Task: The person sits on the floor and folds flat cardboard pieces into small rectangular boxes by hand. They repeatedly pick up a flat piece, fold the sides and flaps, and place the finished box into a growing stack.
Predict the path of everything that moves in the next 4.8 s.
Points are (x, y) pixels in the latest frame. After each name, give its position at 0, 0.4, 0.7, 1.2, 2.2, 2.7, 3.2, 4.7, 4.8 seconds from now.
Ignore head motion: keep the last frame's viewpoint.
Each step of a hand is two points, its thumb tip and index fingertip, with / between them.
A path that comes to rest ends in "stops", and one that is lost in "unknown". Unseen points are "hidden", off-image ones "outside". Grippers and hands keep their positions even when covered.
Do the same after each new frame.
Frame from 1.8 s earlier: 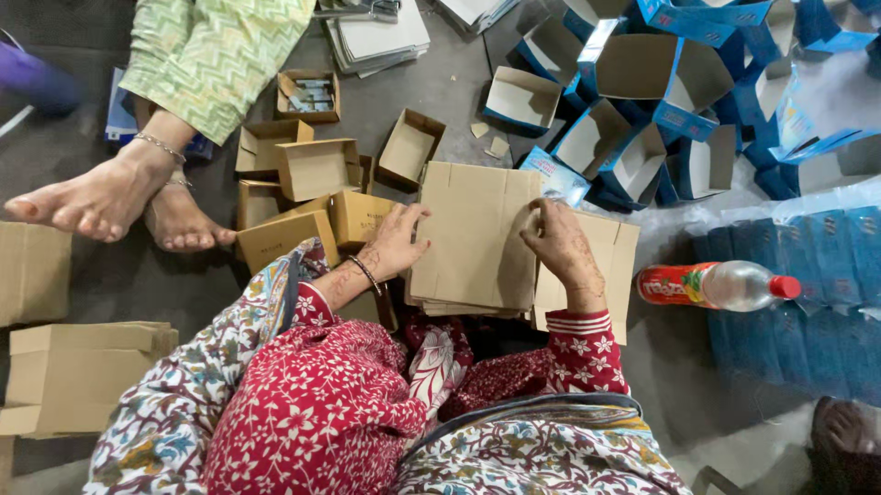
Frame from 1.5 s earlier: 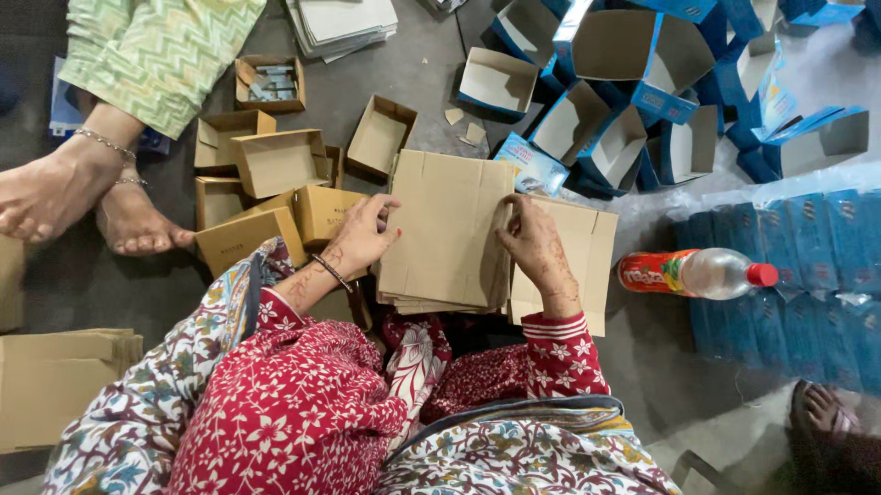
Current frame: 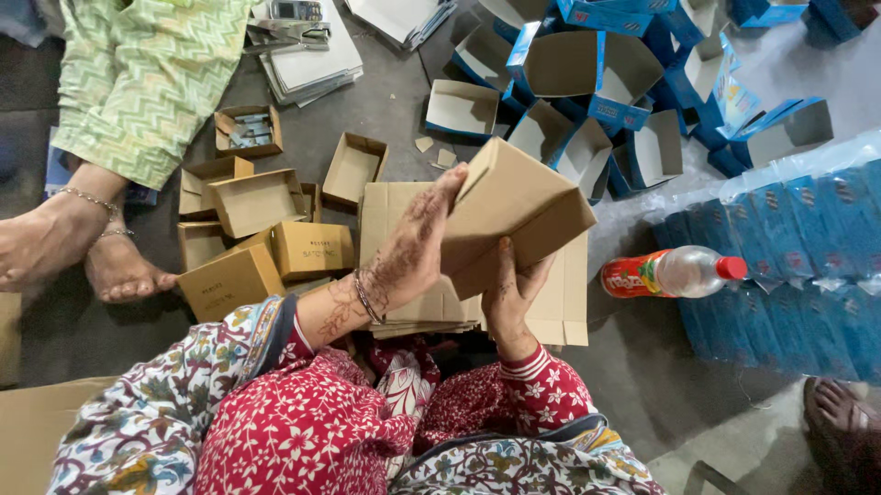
brown cardboard box blanks: (512, 217) (443, 252) (436, 272) (431, 287) (443, 269) (414, 156) (414, 244) (410, 293) (409, 293)
left hand: (445, 231)/(467, 177) (412, 221)/(411, 206) (401, 224)/(404, 219) (393, 220)/(387, 193) (365, 212)/(366, 160) (353, 210)/(360, 201) (354, 228)/(355, 215) (377, 254)/(382, 242) (377, 253)/(383, 243)
right hand: (506, 242)/(551, 215) (502, 247)/(504, 209) (495, 244)/(499, 203) (484, 243)/(487, 237) (506, 222)/(491, 208) (449, 259)/(443, 237) (783, 430)/(799, 429) (813, 447)/(841, 382) (812, 445)/(826, 405)

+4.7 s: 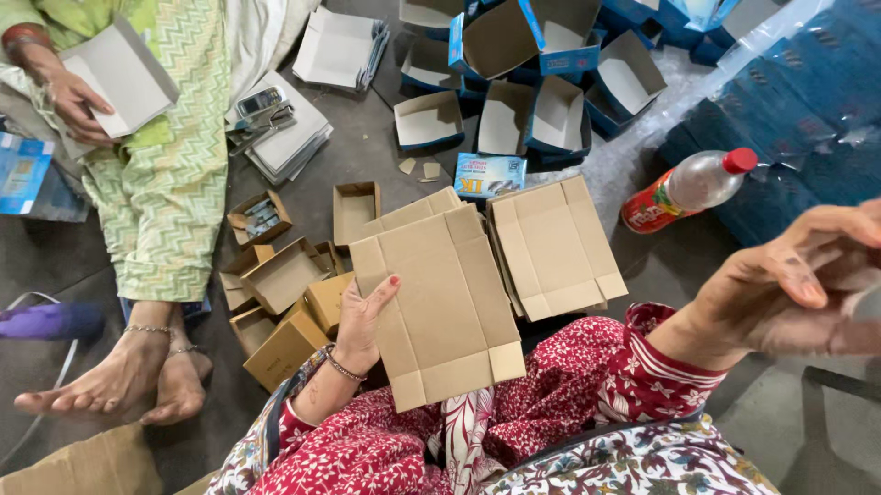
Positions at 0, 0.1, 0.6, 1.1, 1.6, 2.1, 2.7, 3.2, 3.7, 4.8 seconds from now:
brown cardboard box blanks: (438, 307) (437, 307) (428, 303) (429, 289) (428, 270) (431, 280) (435, 285) (424, 287) (419, 286) (444, 288)
left hand: (394, 282)/(396, 270) (394, 281)/(397, 271) (381, 281)/(385, 270) (381, 267)/(384, 257) (383, 254)/(379, 240) (386, 257)/(385, 243) (394, 260)/(390, 246) (380, 261)/(379, 250) (378, 267)/(378, 257) (380, 256)/(374, 236)
right hand: outside outside (680, 173)/(681, 173) (524, 145)/(605, 77) (460, 231)/(452, 186) (475, 240)/(464, 186) (477, 240)/(466, 193) (514, 199)/(500, 161) (546, 228)/(604, 155) (474, 224)/(469, 218)

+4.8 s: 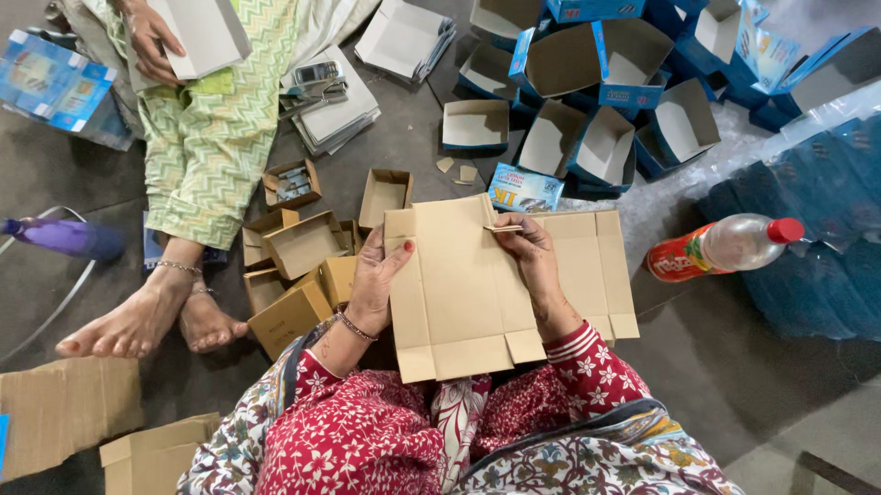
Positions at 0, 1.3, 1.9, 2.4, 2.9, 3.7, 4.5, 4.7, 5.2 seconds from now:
brown cardboard box blanks: (461, 289) (461, 308) (467, 268) (378, 230) (267, 347) (144, 479) (135, 486) stops
left hand: (408, 245)/(406, 224) (412, 274)/(430, 254) (436, 271)/(424, 215) (344, 249)/(312, 207) unknown
right hand: (503, 234)/(499, 227) (499, 252)/(483, 238) (516, 237)/(508, 202) (573, 195)/(567, 162) (570, 181)/(560, 160) (549, 207)/(545, 185) (552, 210)/(527, 191) (523, 229)/(516, 215) (500, 260)/(500, 234)

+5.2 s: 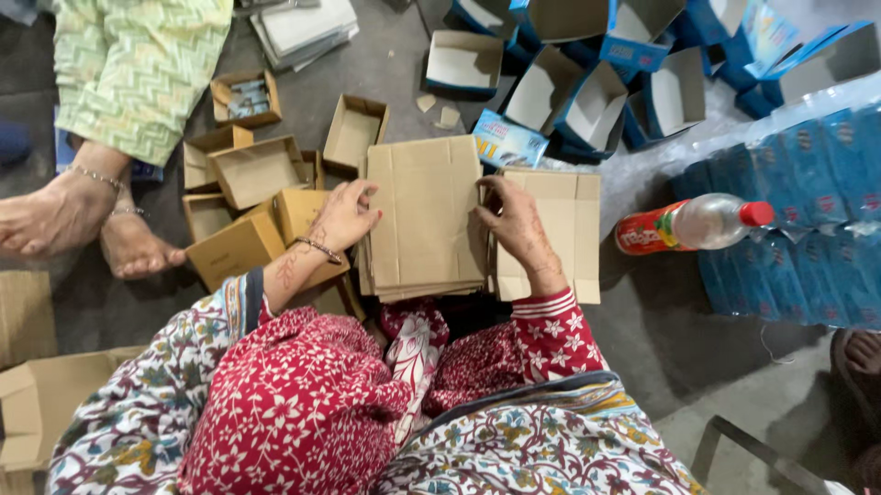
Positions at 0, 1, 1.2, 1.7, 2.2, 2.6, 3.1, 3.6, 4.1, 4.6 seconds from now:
brown cardboard box blanks: (424, 213) (427, 210) (426, 211) (427, 210) (421, 182) (427, 181) (437, 188) (500, 161) (672, 119) (654, 125)
right hand: (476, 209)/(479, 181) (475, 206)/(483, 160) (471, 203)/(479, 153) (477, 207)/(482, 163) (478, 195)/(489, 155) (470, 196)/(483, 150) (478, 198)/(481, 166) (503, 191)/(530, 160) (645, 165)/(672, 159) (642, 163)/(662, 146)

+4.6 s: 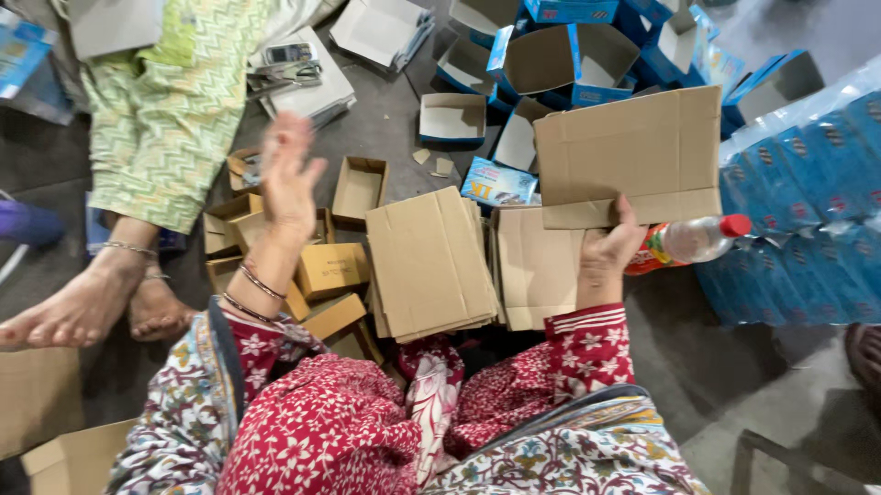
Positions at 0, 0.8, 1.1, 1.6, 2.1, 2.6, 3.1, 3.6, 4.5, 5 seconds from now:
brown cardboard box blanks: (629, 157) (473, 222) (434, 262) (440, 271) (442, 281) (449, 281) (448, 289) (464, 253) (430, 166) (456, 298)
left hand: (285, 136)/(291, 110) (393, 188)/(371, 125) (400, 228)/(403, 202) (401, 216)/(409, 197) (403, 225)/(407, 211) (412, 240)/(402, 188) (406, 249)/(393, 241) (384, 229)/(369, 179) (347, 209)/(334, 186) (421, 258)/(421, 217)
right hand: (625, 191)/(641, 174) (503, 222)/(498, 199) (472, 240)/(475, 195) (488, 236)/(496, 193) (496, 250)/(498, 206) (499, 243)/(500, 225) (495, 246)/(496, 227) (516, 229)/(516, 200) (498, 230)/(500, 199) (506, 250)/(505, 207)

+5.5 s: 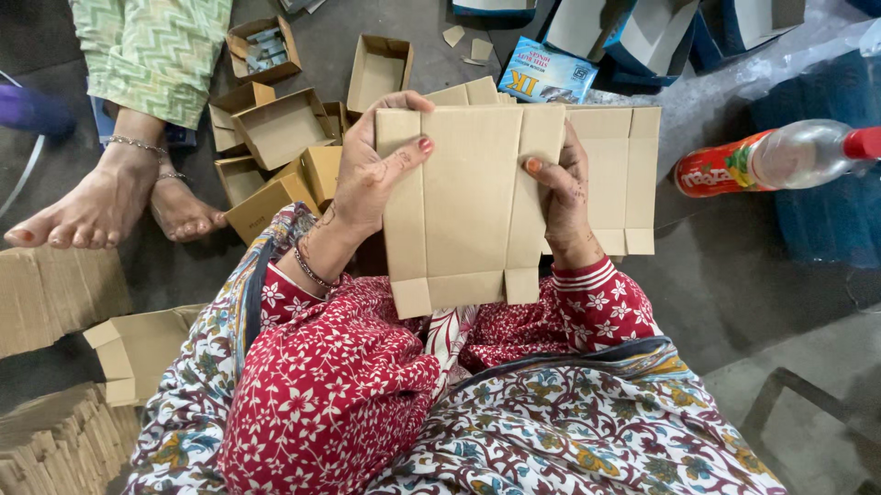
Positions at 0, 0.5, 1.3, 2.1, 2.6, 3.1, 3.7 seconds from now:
brown cardboard box blanks: (468, 209) (465, 209) (469, 205) (464, 221) (494, 151) (330, 127) (62, 363)
left hand: (431, 145)/(424, 111) (428, 139)/(418, 93) (423, 153)/(412, 101) (444, 174)/(472, 166) (451, 157)/(454, 96) (301, 165)/(267, 114) (74, 392)/(30, 397)
right hand: (536, 163)/(530, 113) (529, 160)/(547, 143) (534, 153)/(548, 125) (509, 177)/(484, 163) (553, 116)/(563, 74) (609, 78)/(606, 36) (598, 61)/(583, 38)

